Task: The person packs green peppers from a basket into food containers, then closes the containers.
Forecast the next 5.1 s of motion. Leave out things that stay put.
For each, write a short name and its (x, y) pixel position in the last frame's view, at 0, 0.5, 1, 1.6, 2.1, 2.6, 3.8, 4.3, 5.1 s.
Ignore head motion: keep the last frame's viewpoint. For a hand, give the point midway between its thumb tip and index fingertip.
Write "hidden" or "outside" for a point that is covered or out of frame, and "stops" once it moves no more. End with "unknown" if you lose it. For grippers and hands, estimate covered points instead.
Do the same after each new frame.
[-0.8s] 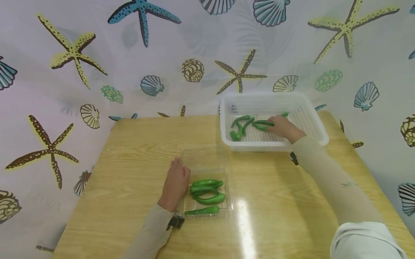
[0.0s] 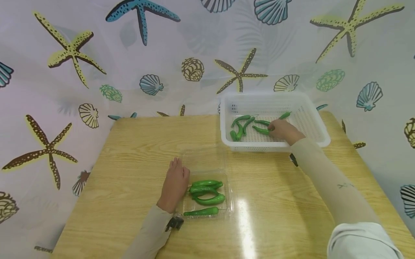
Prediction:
pair of green peppers: (262, 127) (262, 128) (263, 126) (267, 119) (266, 119) (259, 114) (221, 156) (207, 182) (205, 196)
right hand: (267, 131) (267, 133) (266, 131) (269, 124) (268, 122) (260, 119) (230, 158) (217, 182) (213, 196)

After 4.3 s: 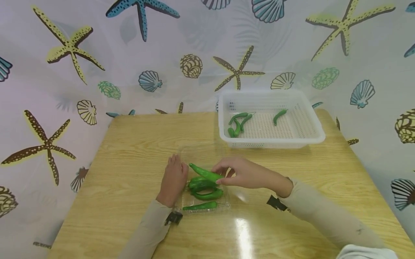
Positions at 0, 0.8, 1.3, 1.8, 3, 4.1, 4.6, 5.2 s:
pair of green peppers: (206, 176) (204, 190) (203, 196) (201, 199) (198, 203) (201, 201) stops
right hand: (215, 177) (212, 190) (211, 194) (210, 198) (205, 201) (215, 170) (238, 134) (244, 134)

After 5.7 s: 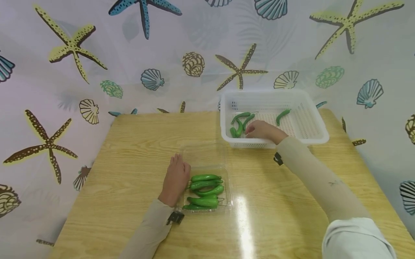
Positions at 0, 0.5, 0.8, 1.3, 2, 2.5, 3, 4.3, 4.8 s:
right hand: (245, 135) (245, 138) (245, 138) (245, 137) (245, 137) (244, 132) (242, 125) (207, 179) (201, 185)

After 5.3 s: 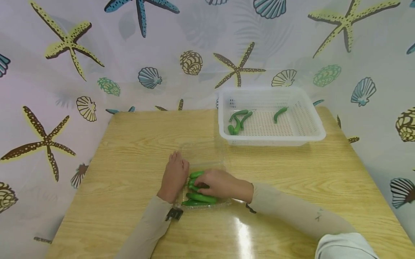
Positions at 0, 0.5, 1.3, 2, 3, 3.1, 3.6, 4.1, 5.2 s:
right hand: (198, 187) (197, 189) (199, 183) (203, 175) (230, 128) (232, 127) (235, 126) (237, 123) (238, 127)

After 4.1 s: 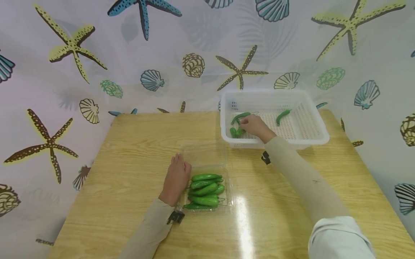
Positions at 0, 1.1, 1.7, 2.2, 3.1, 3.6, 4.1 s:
curved green pepper: (240, 131) (239, 127) (238, 126) (236, 126) (236, 123) (238, 114) (234, 115)

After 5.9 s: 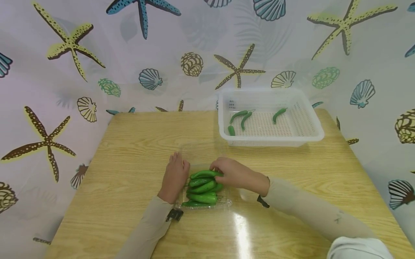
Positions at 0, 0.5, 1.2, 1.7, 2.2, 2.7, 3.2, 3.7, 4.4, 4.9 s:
right hand: (214, 173) (210, 174) (211, 168) (229, 134) (239, 131) (235, 134) (235, 135) stops

